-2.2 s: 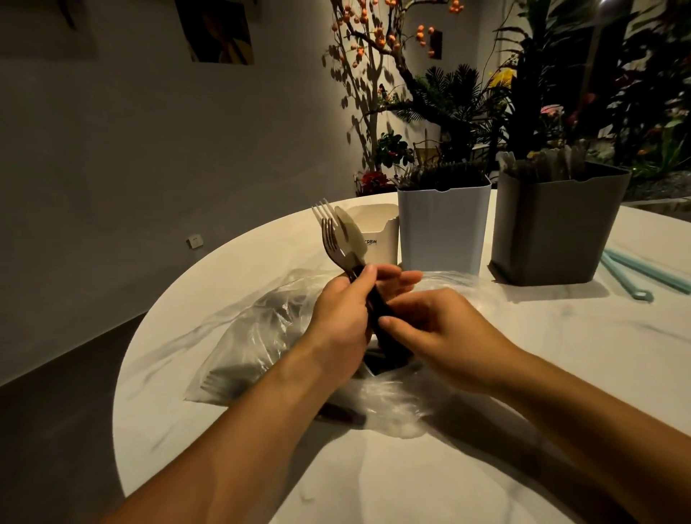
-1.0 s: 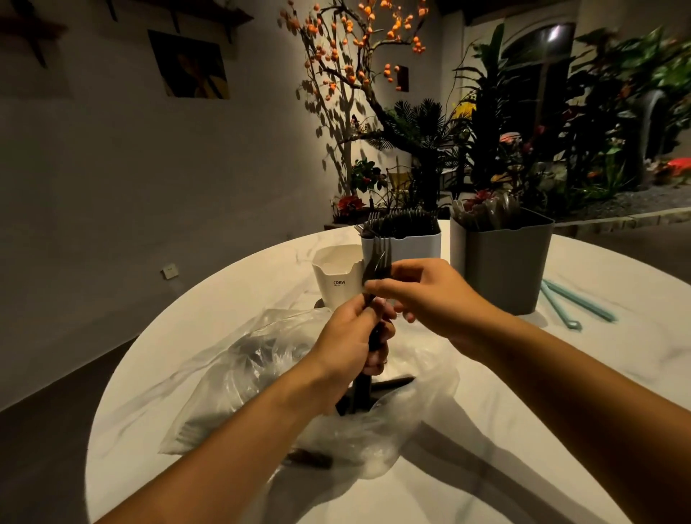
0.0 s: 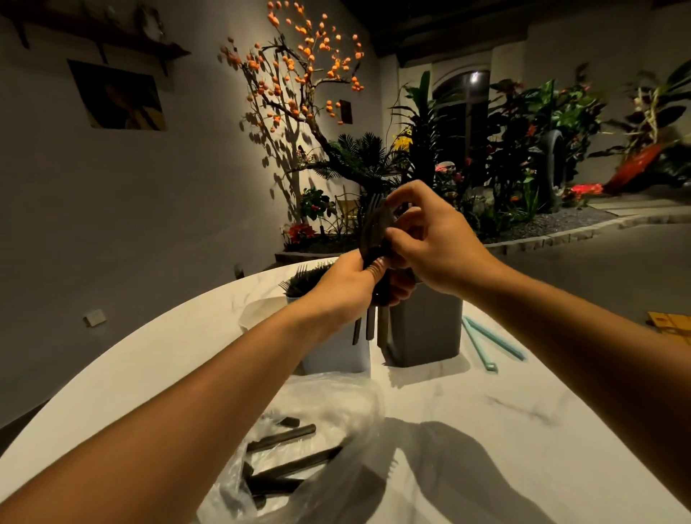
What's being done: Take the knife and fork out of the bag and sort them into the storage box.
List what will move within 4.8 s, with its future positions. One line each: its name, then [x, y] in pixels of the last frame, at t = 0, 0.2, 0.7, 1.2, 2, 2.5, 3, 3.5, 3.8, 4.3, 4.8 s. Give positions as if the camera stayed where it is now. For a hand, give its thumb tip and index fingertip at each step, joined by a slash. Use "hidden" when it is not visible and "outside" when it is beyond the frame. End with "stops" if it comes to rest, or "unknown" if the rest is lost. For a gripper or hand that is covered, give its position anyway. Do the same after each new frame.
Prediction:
clear plastic bag: [297, 454] [297, 454] [297, 454] [297, 454] [297, 454] [297, 454] [297, 454] [297, 454] [256, 455] [256, 461] [246, 460]
bunch of dark plastic forks: [367, 265] [382, 239] [365, 235] [367, 245] [332, 221] [325, 269] [313, 278] hidden hidden hidden hidden
dark plastic knife: [380, 265] [406, 242] [432, 213] [420, 261] [404, 265] hidden hidden hidden hidden hidden hidden
left hand: [383, 254]/[404, 264] [393, 234]/[416, 240] [374, 227]/[395, 232] [390, 237]/[397, 239] [335, 211]/[342, 205] [308, 259]/[321, 248] [290, 266]/[305, 256] [276, 389]/[289, 400] [262, 430]/[279, 412] [259, 408]/[274, 414] [248, 402]/[261, 422]
right hand: [387, 226]/[386, 201] [407, 226]/[398, 166] [445, 181]/[443, 139] [416, 242]/[400, 228] [342, 182]/[335, 159] [334, 253]/[326, 249] [332, 269]/[321, 268] [287, 434]/[287, 419] [280, 463]/[281, 425] [291, 441]/[283, 426] [289, 455]/[280, 424]

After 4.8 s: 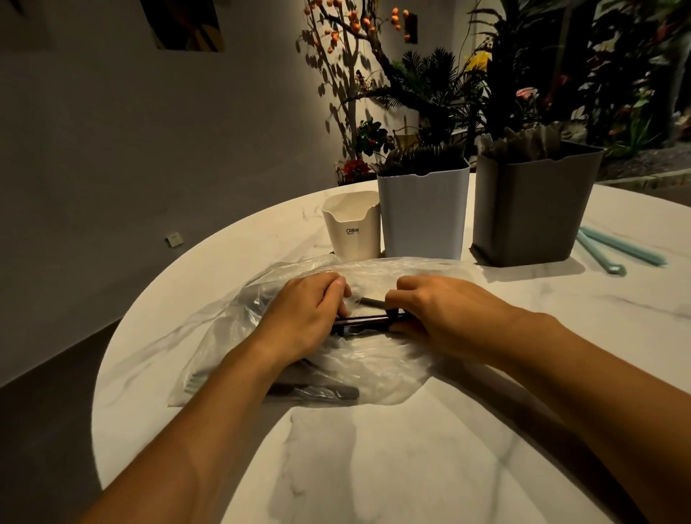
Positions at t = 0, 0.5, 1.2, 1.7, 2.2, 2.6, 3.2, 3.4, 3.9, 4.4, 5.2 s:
clear plastic bag: [322, 351] [321, 349] [318, 346] [370, 332] stops
pair of dark plastic forks: [362, 324] [365, 323] [375, 292] [387, 299] [374, 265] [351, 254] [334, 271] [333, 270] [373, 263] [383, 253] [432, 189]
dark plastic knife: hidden hidden [370, 292] [390, 255] [399, 216] [374, 228] [337, 271] [337, 270] [382, 260] [404, 238] [458, 180]
left hand: [340, 277]/[353, 299] [340, 275]/[351, 296] [325, 257]/[340, 283] [295, 240]/[332, 266] [315, 245]/[333, 261] [321, 231]/[338, 235] [356, 258]/[371, 272] [351, 254]/[368, 260] [378, 247]/[397, 276] [385, 231]/[404, 243] [441, 166]/[461, 161]
right hand: [384, 328]/[371, 303] [376, 322]/[376, 303] [406, 290]/[393, 272] [430, 273]/[435, 304] [429, 247]/[428, 281] [395, 270]/[400, 296] [346, 318]/[352, 306] [346, 313]/[357, 312] [379, 226]/[367, 220] [407, 217]/[394, 209] [462, 122]/[448, 88]

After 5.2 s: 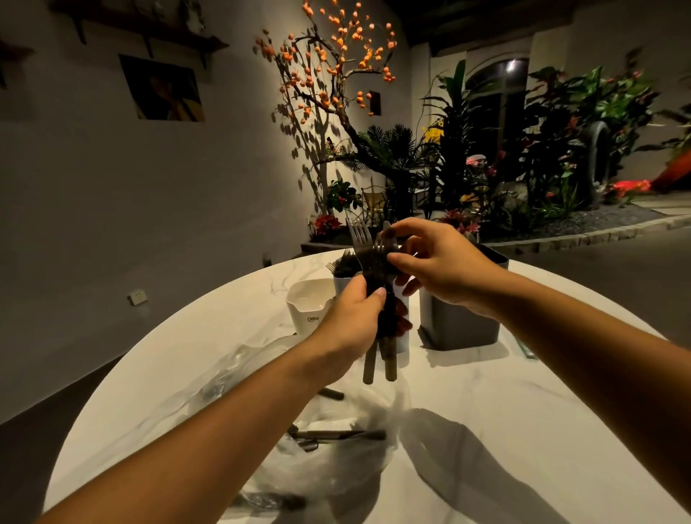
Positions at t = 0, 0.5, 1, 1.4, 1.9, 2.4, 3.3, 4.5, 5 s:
pair of dark plastic forks: [373, 303] [422, 254] [432, 229] [428, 251] [396, 261] [383, 260] [369, 251] [377, 248] [377, 261]
dark plastic knife: [389, 303] [456, 235] [478, 207] [463, 250] hidden hidden hidden hidden hidden
left hand: [379, 284]/[395, 279] [444, 224]/[457, 221] [433, 203]/[443, 206] [434, 225]/[447, 229] [384, 207]/[403, 238] [358, 227]/[373, 221] [338, 253]/[354, 236] [350, 253]/[352, 237] [348, 255]/[361, 253]
right hand: [391, 254]/[381, 226] [454, 200]/[444, 158] [480, 189]/[475, 138] [454, 194]/[445, 202] [407, 221]/[403, 213] [375, 214]/[369, 210] [370, 231]/[362, 215] [382, 234]/[377, 222] [394, 249]/[375, 254]

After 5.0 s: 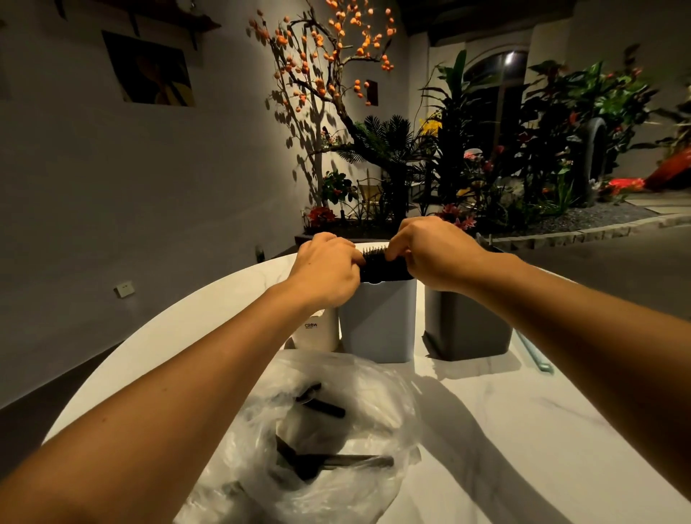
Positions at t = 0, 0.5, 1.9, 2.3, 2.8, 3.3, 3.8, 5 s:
clear plastic bag: [308, 438] [308, 438] [276, 418] [272, 432] [273, 455] [264, 455] [262, 467] [243, 489]
pair of dark plastic knives: hidden hidden hidden [273, 424] [312, 410] [331, 403] [337, 397] [339, 381]
single dark plastic fork: hidden hidden hidden hidden hidden [313, 407] [316, 405] [310, 389]
left hand: [352, 257]/[365, 255] [291, 255]/[316, 242] [240, 421]/[250, 423] [250, 468]/[269, 386] [276, 360]/[285, 376] [261, 364]/[273, 365] [271, 365]/[266, 386] [226, 355]/[250, 363]
right hand: [403, 253]/[382, 257] [380, 273]/[365, 273] [244, 485]/[248, 432] [296, 435]/[288, 412] [319, 413]/[323, 420] [343, 410]/[333, 411] [360, 413]/[346, 407] [355, 388]/[342, 400]

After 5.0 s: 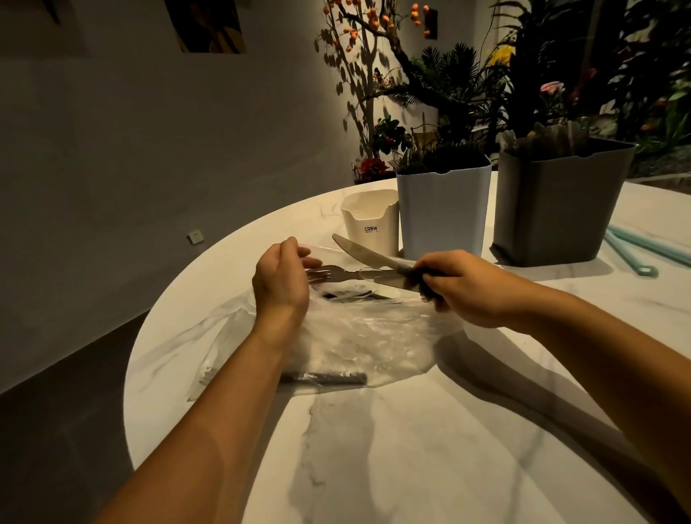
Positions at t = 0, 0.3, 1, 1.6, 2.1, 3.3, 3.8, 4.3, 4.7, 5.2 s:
pair of dark plastic knives: [402, 267] [399, 267] [384, 275] [403, 242] [401, 266] [436, 238] [440, 234] [482, 187] [570, 102] outside
single dark plastic fork: [373, 274] [372, 263] [376, 274] [396, 245] [392, 261] [377, 253] [408, 240] [450, 203] [501, 122] [569, 61]
small clear plastic spoon: hidden hidden hidden hidden hidden hidden hidden [437, 170] [494, 95] [563, 10]
left hand: [291, 241]/[313, 252] [295, 234]/[326, 250] [323, 233]/[345, 240] [382, 231]/[408, 242] [370, 240]/[401, 240] [377, 232]/[404, 245] [412, 215]/[436, 216] [449, 169]/[475, 173] [507, 96]/[529, 110] [575, 21]/[617, 22]
right hand: [419, 274]/[404, 286] [416, 271]/[401, 282] [374, 297]/[378, 296] [389, 248]/[374, 262] [378, 258]/[371, 296] [428, 203]/[402, 217] [425, 201]/[416, 209] [469, 151]/[468, 139] [563, 69]/[556, 70] outside

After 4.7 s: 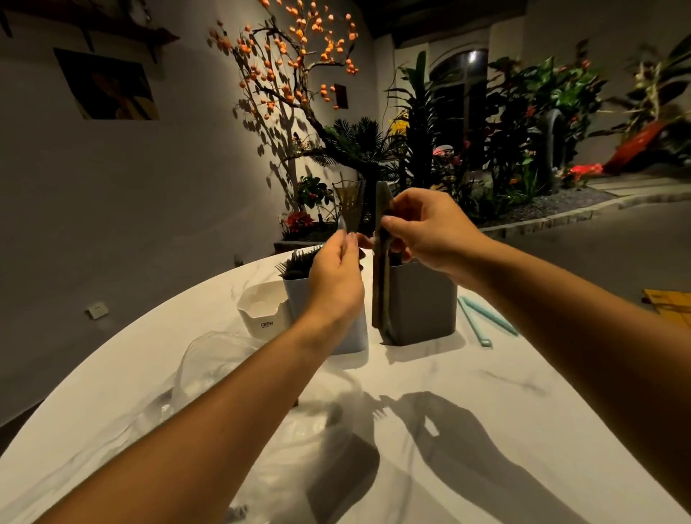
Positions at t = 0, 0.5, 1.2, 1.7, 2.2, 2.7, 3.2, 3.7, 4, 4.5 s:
pair of dark plastic knives: [381, 254] [423, 183] [407, 236] [411, 242] hidden hidden hidden hidden hidden hidden
single dark plastic fork: [351, 248] [390, 207] [379, 232] [375, 243] [335, 201] [317, 247] [307, 263] hidden hidden hidden
small clear plastic spoon: [342, 229] [380, 174] [370, 207] [364, 220] [269, 199] [259, 228] [246, 247] [240, 248] [245, 277] hidden
left hand: [351, 231]/[371, 238] [390, 180]/[414, 186] [378, 215]/[402, 223] [375, 227]/[400, 241] [279, 203]/[309, 206] [269, 235]/[294, 236] [254, 264]/[278, 262] [239, 266]/[256, 262] [218, 275]/[237, 263] [206, 301]/[225, 291]
right hand: [385, 215]/[382, 214] [425, 155]/[427, 144] [412, 241]/[399, 203] [392, 193]/[391, 182] [343, 161]/[342, 137] [321, 234]/[311, 215] [311, 254]/[303, 249] [238, 238]/[229, 227] [238, 261]/[236, 261] [248, 288]/[246, 293]

